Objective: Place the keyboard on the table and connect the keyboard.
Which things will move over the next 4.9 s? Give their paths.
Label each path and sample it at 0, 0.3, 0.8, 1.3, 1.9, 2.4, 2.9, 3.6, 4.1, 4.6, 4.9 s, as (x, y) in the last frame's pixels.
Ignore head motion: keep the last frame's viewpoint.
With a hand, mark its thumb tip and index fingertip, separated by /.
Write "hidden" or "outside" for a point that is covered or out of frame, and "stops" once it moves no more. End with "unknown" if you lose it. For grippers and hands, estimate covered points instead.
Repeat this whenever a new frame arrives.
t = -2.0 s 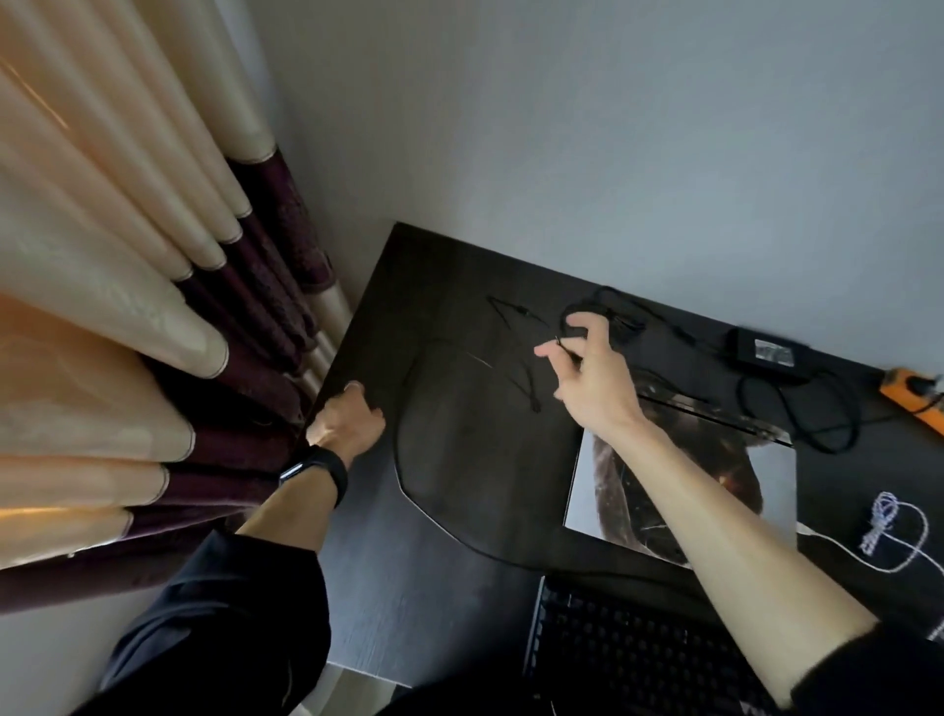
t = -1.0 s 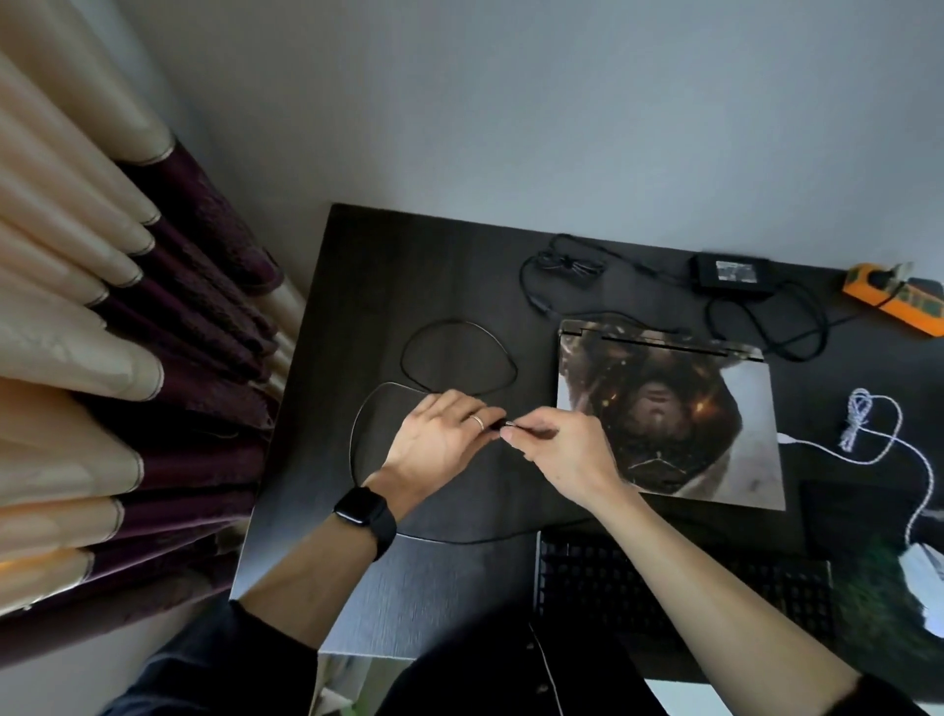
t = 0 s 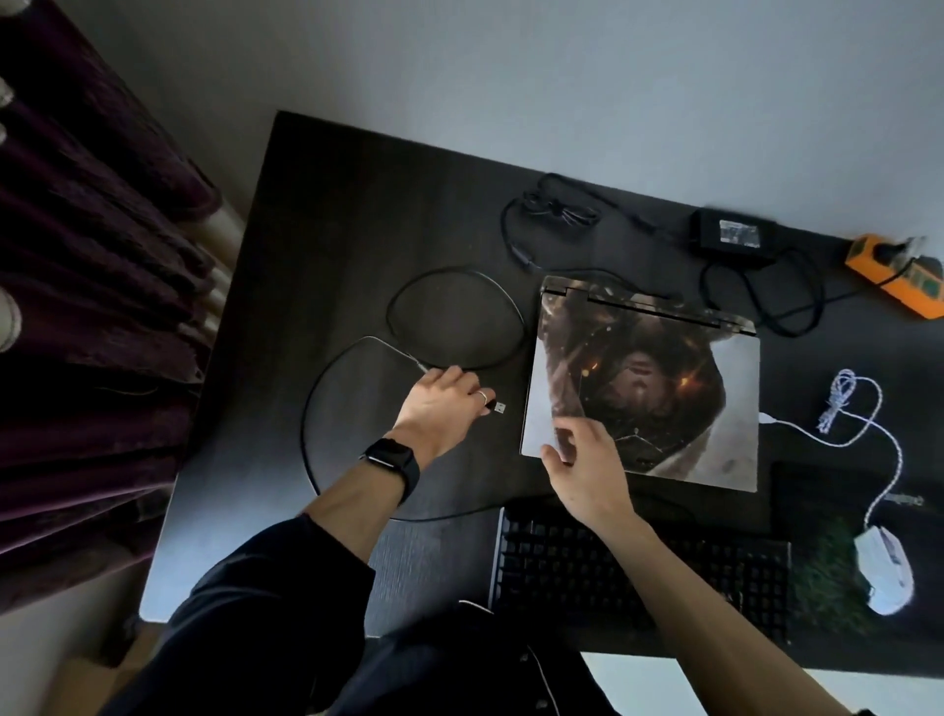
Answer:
black USB keyboard cable: (410, 359) (410, 348) (412, 350) (420, 341) (432, 343) (453, 346) (454, 349) stops
left hand: (479, 415)/(481, 403) (488, 394)/(490, 381) (497, 390)/(503, 371) (506, 377)/(513, 361) (513, 371)/(510, 355) (532, 376)/(527, 366) (528, 375)/(523, 364) (561, 531)/(548, 490) (568, 638)/(589, 559) (567, 622)/(584, 558) (645, 647)/(654, 585)
right hand: (544, 449)/(553, 424) (546, 411)/(568, 376) (551, 370)/(556, 347) (551, 371)/(555, 344) (551, 370)/(558, 344) (565, 373)/(571, 348) (562, 373)/(568, 348) (716, 548)/(722, 522) (744, 645)/(797, 603) (742, 645)/(788, 597) (795, 671)/(809, 627)

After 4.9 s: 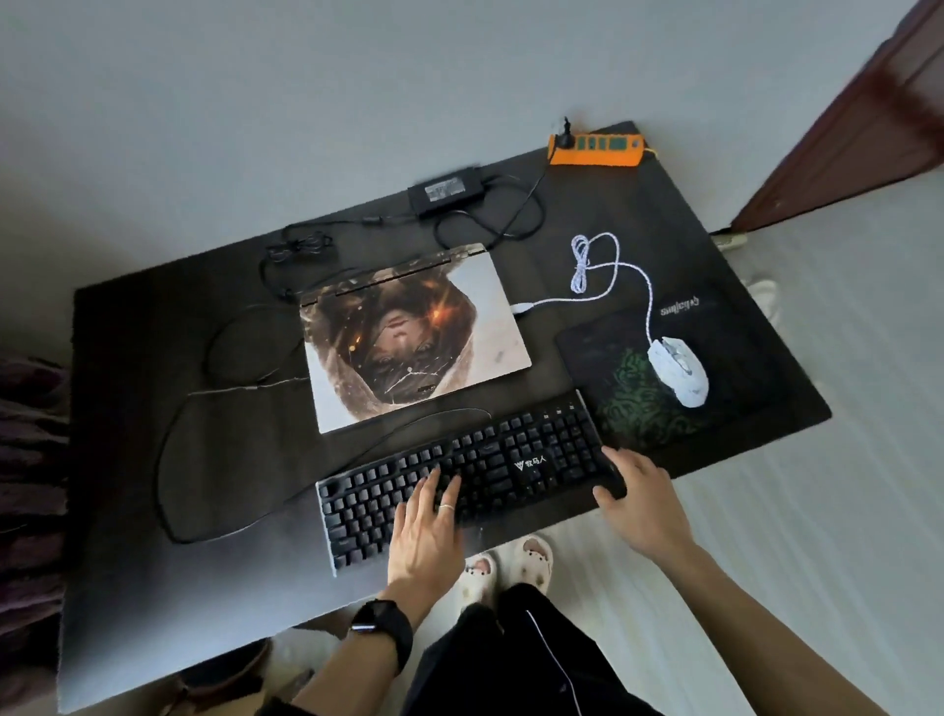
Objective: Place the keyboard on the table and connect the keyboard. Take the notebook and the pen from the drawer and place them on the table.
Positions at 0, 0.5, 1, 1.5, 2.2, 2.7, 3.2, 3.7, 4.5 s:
left hand: (458, 528)/(452, 474) (764, 583)/(788, 552) outside unknown
right hand: (596, 488)/(607, 448) outside unknown

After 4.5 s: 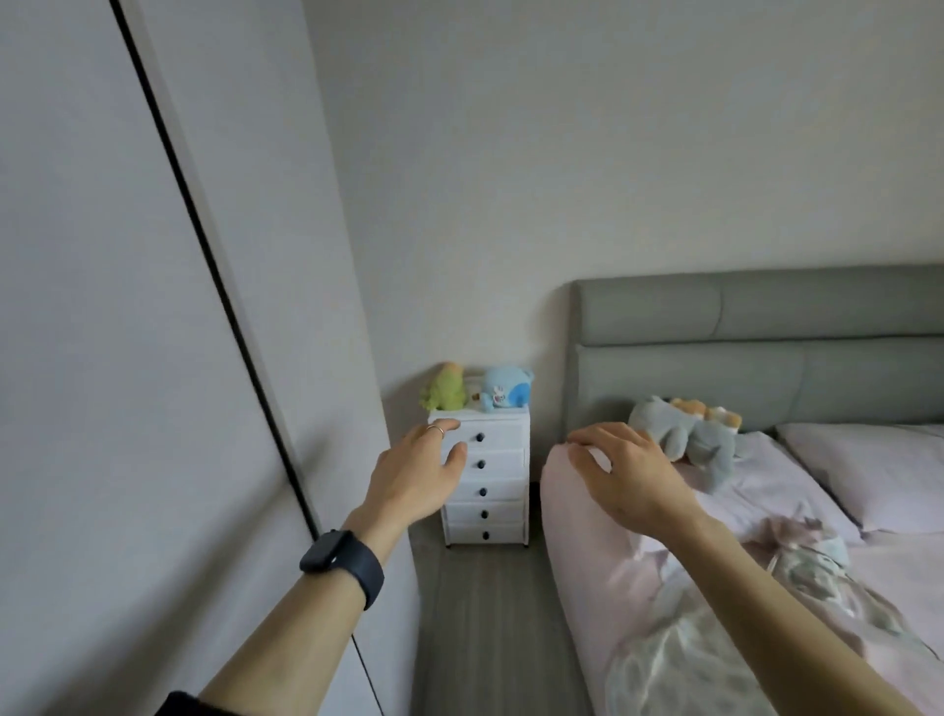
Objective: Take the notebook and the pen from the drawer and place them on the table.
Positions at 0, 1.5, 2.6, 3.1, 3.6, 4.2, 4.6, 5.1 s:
purple illustrated notebook: hidden hidden (461, 452) (461, 452) (461, 452) (470, 454) (467, 440) (441, 423)
left hand: (461, 440)/(459, 418) (473, 433)/(477, 432) (478, 460)/(481, 463) (463, 461)/(465, 462) (463, 434)/(461, 437) (466, 444)/(439, 454) (462, 425)/(449, 448) (435, 424)/(433, 428)
right hand: (574, 445)/(563, 439) (499, 415)/(504, 409) (503, 427)/(507, 409) (505, 434)/(508, 411) (491, 448)/(507, 460) (504, 455)/(513, 461) (503, 438)/(500, 438) (482, 455)/(485, 461)

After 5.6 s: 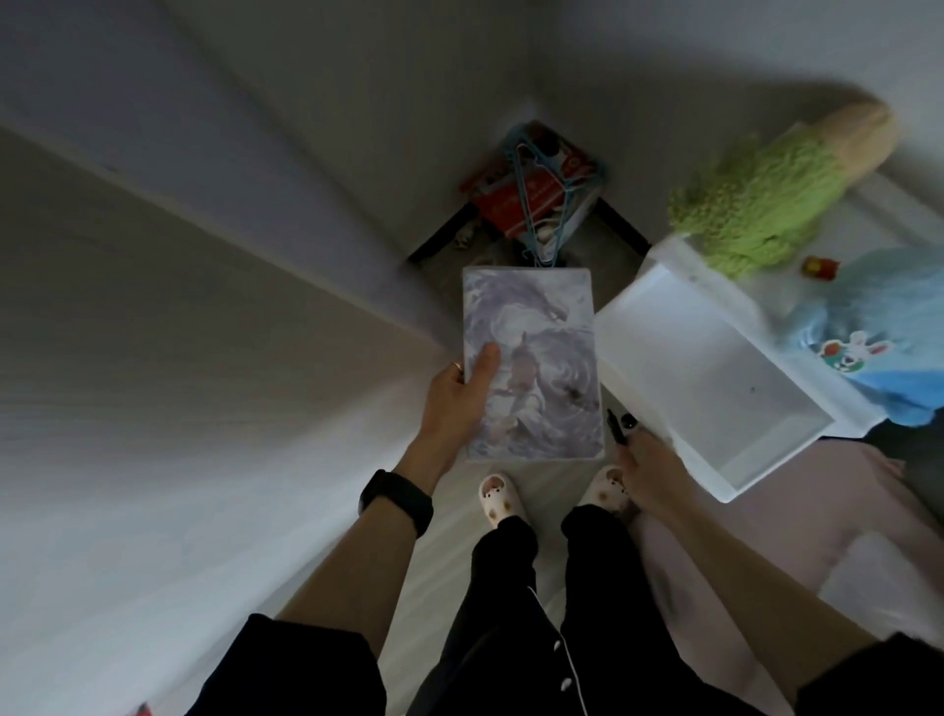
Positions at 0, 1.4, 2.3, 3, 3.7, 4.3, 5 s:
white plastic drawer: (705, 384) (711, 488) hidden hidden hidden hidden hidden
purple illustrated notebook: (533, 363) (282, 657) outside outside outside outside outside
black pen: (618, 434) (369, 688) outside outside outside outside outside
left hand: (498, 350)/(505, 373) (223, 670)/(282, 668) outside outside outside outside outside
right hand: (626, 449)/(631, 459) (440, 536)/(446, 531) outside outside outside outside outside

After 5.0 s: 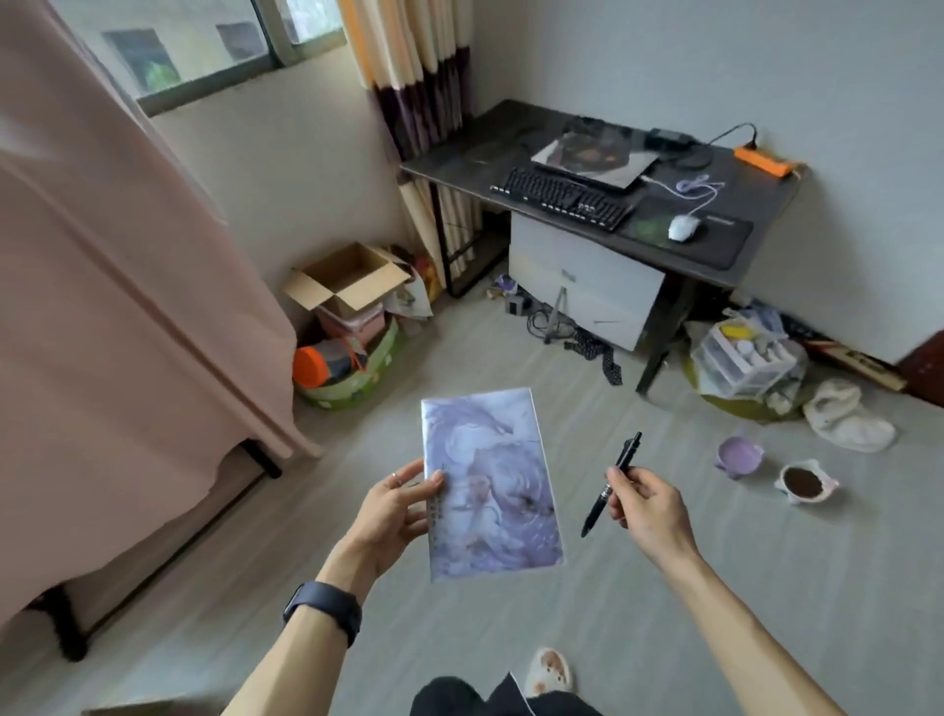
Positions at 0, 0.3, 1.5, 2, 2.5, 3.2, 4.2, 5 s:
purple illustrated notebook: (491, 483) (483, 325) (455, 137) (445, 160) (479, 148) (456, 161) stops
black pen: (611, 484) (587, 317) (510, 138) (479, 163) (489, 170) (482, 171) stops
left hand: (447, 479)/(449, 460) (451, 327)/(447, 320) (441, 137)/(445, 140) (436, 154)/(437, 160) (471, 142)/(472, 148) (445, 154)/(445, 157) stops
right hand: (609, 472)/(610, 499) (584, 303)/(583, 322) (509, 124)/(511, 134) (478, 153)/(478, 159) (491, 156)/(489, 168) (482, 160)/(487, 164) (479, 163)/(484, 165) (481, 152)/(486, 158)

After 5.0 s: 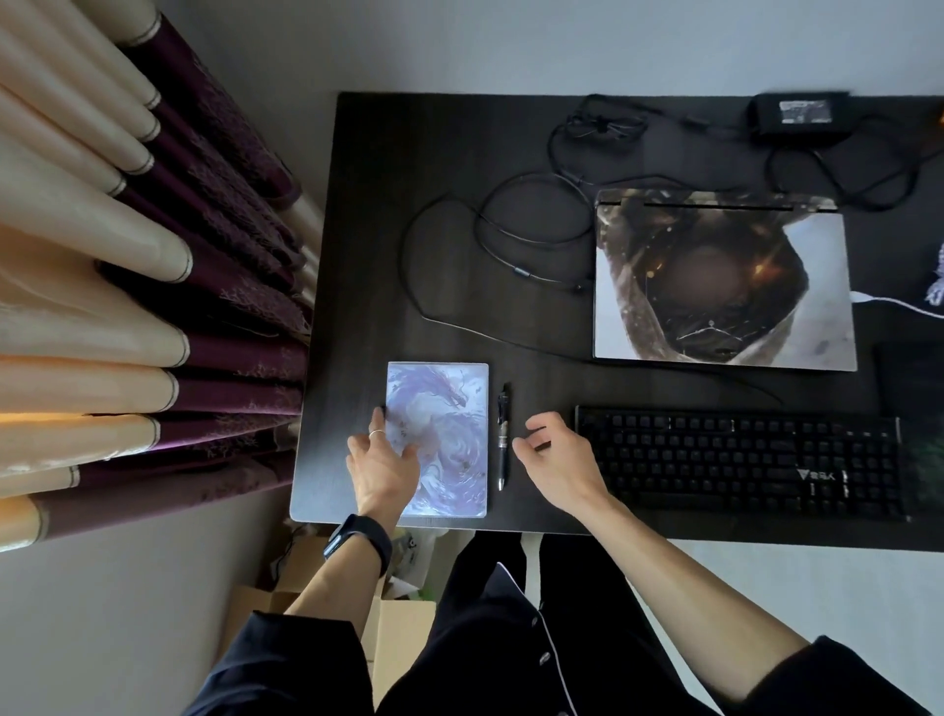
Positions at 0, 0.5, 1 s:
left hand: (405, 443)/(374, 410) (617, 450)/(593, 400) (682, 476)/(657, 425)
right hand: (518, 438)/(527, 428) (723, 479)/(720, 462) (805, 496)/(816, 449)

